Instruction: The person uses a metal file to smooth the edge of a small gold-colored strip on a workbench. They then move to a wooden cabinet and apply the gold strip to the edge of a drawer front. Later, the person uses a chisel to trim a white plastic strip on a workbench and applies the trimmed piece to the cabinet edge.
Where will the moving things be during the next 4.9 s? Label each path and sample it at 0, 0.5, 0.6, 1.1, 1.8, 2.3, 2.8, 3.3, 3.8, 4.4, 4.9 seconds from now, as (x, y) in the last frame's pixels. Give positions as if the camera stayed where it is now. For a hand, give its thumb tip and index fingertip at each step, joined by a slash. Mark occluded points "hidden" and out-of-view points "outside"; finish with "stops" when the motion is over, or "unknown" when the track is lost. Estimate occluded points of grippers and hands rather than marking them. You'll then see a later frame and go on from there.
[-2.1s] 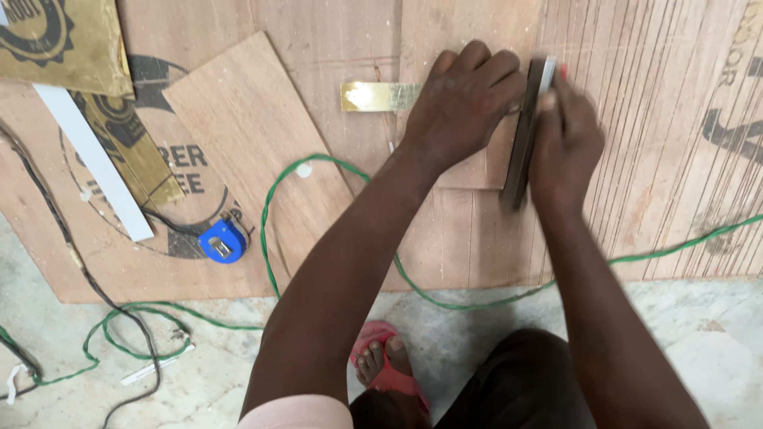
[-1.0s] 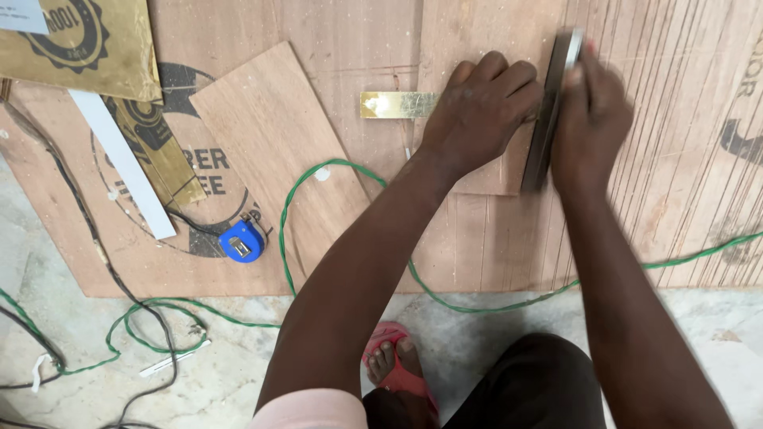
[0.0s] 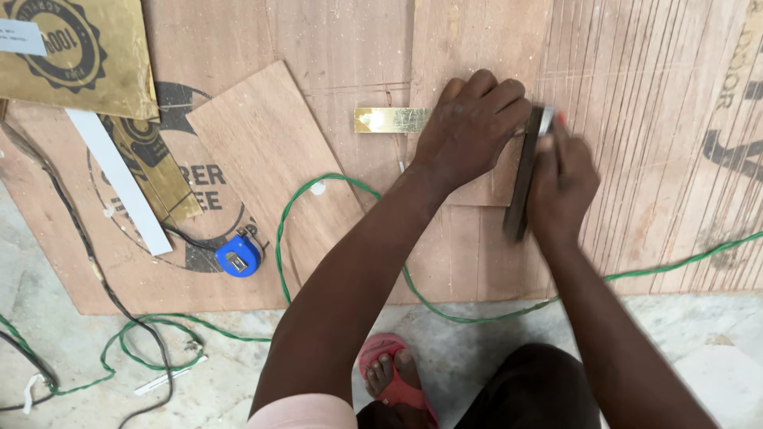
small gold strip with white back: (421, 120) (423, 123) (425, 122) (425, 119) (422, 126) (547, 213) hidden hidden hidden hidden hidden
dark hand plane with red knob: (527, 172) (544, 119) (550, 92) (553, 67) (549, 50) (535, 254) (538, 256) (541, 258) (541, 258) (541, 258) hidden
left hand: (516, 124)/(516, 117) (514, 124)/(520, 118) (517, 123)/(519, 117) (512, 125)/(520, 117) (515, 140)/(520, 114) (561, 227)/(554, 194) unknown
right hand: (546, 139)/(556, 113) (568, 79)/(572, 50) (572, 58)/(576, 27) (586, 18)/outside (580, 10)/outside (584, 294)/(627, 253) unknown

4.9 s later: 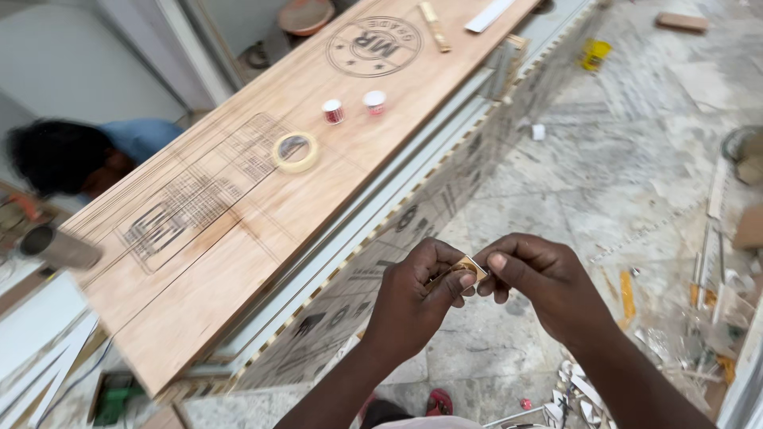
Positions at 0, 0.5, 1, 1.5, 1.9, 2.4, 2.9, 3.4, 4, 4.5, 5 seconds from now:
small gold strip with white back: (470, 273) (551, 130) (646, 44) outside outside outside outside outside outside outside outside
left hand: (473, 275)/(463, 270) (556, 121)/(545, 127) (655, 30)/(644, 38) outside outside outside outside outside outside outside outside
right hand: (496, 260)/(478, 266) (570, 114)/(557, 128) (665, 35)/(651, 48) outside outside outside outside outside outside outside outside

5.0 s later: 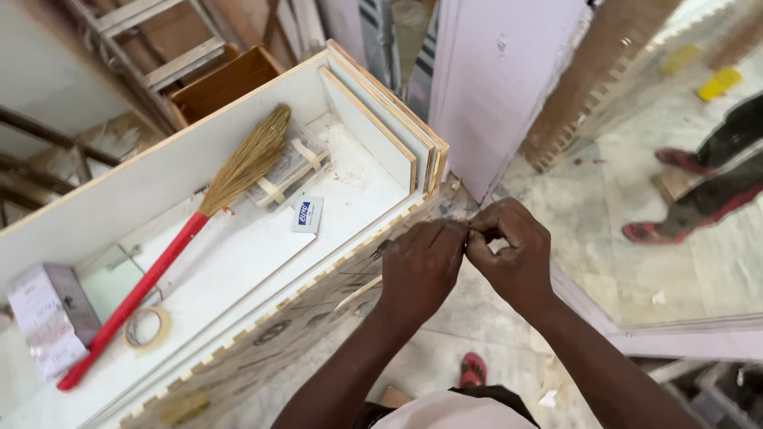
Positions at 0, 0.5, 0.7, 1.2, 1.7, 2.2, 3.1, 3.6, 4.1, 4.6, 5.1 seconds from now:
small gold strip with white back: (372, 284) (481, 237) (488, 248) (506, 170) (468, 148) (445, 179) (452, 174) (441, 183) stops
left hand: (460, 240)/(460, 233) (471, 208)/(468, 204) (447, 201)/(441, 195) (437, 214)/(436, 210) (434, 193)/(433, 188) (442, 190)/(431, 188) (435, 185)/(430, 184) (436, 187)/(430, 186) (434, 186)/(427, 184) (433, 186)/(426, 185) (436, 186)/(432, 190)
right hand: (475, 233)/(479, 228) (506, 203)/(504, 216) (486, 235)/(478, 212) (485, 192)/(484, 189) (458, 169)/(462, 160) (450, 176)/(449, 173) (461, 176)/(460, 172) (451, 187)/(449, 179) (447, 185)/(447, 176) (445, 186)/(445, 176) (445, 191)/(448, 177)

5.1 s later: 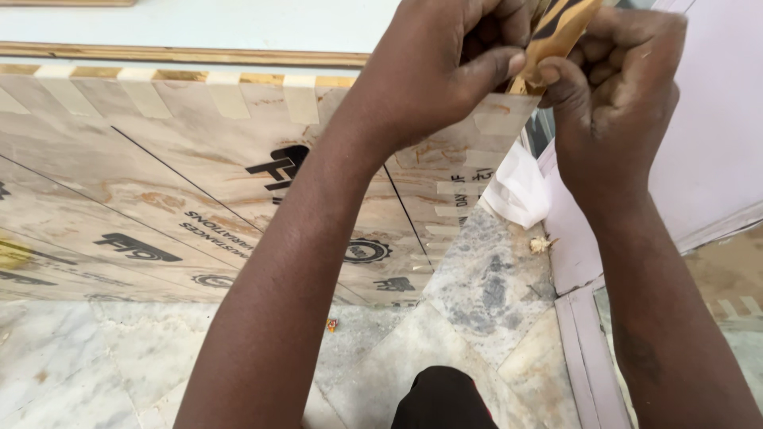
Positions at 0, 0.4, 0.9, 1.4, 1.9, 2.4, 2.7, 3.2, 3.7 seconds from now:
small gold strip with white back: (560, 26) outside outside outside outside outside outside outside outside
left hand: (528, 57)/(507, 52) (524, 63)/(500, 43) (514, 73)/(500, 48) (512, 74)/(519, 5) (490, 82)/outside (489, 85)/outside (493, 82)/outside stops
right hand: (551, 86)/(596, 39) (543, 65)/(596, 45) (551, 62)/(597, 47) (543, 77)/outside (543, 73)/outside (548, 70)/outside (549, 70)/outside (548, 71)/outside (549, 69)/outside

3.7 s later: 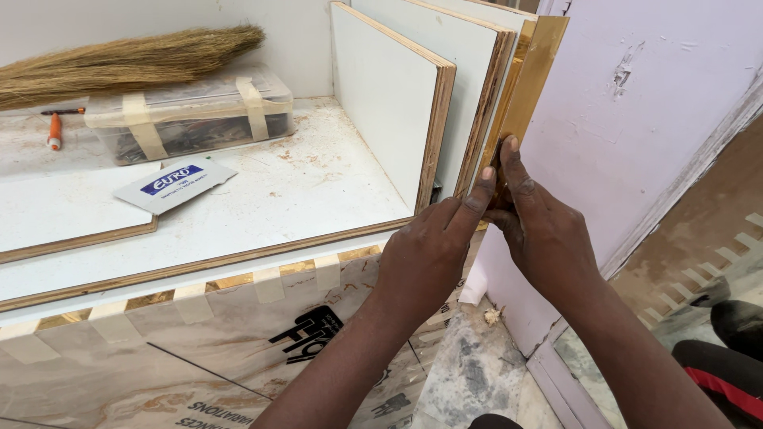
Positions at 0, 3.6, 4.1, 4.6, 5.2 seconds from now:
small gold strip with white back: (522, 113) hidden hidden (539, 201) outside

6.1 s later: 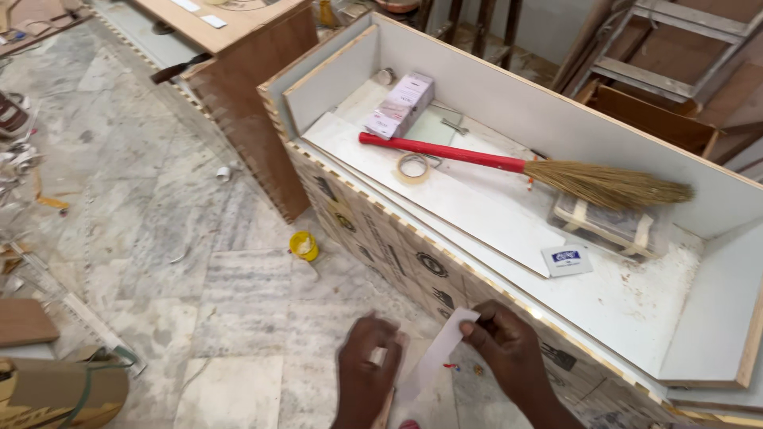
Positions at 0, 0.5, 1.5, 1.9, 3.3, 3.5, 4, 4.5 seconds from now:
small gold strip with white back: (434, 357) (343, 239) outside (7, 25) outside outside stops
wide chisel with brown handle: (181, 67) (181, 67) (181, 67) (178, 64) outside outside outside outside
left hand: (402, 337)/(392, 346) (347, 236)/(345, 235) outside/(1, 78) (1, 23)/(9, 23) outside outside stops
right hand: (465, 328)/(467, 331) (368, 232)/(363, 230) (125, 112)/(122, 106) (157, 71)/(153, 62) outside outside outside outside

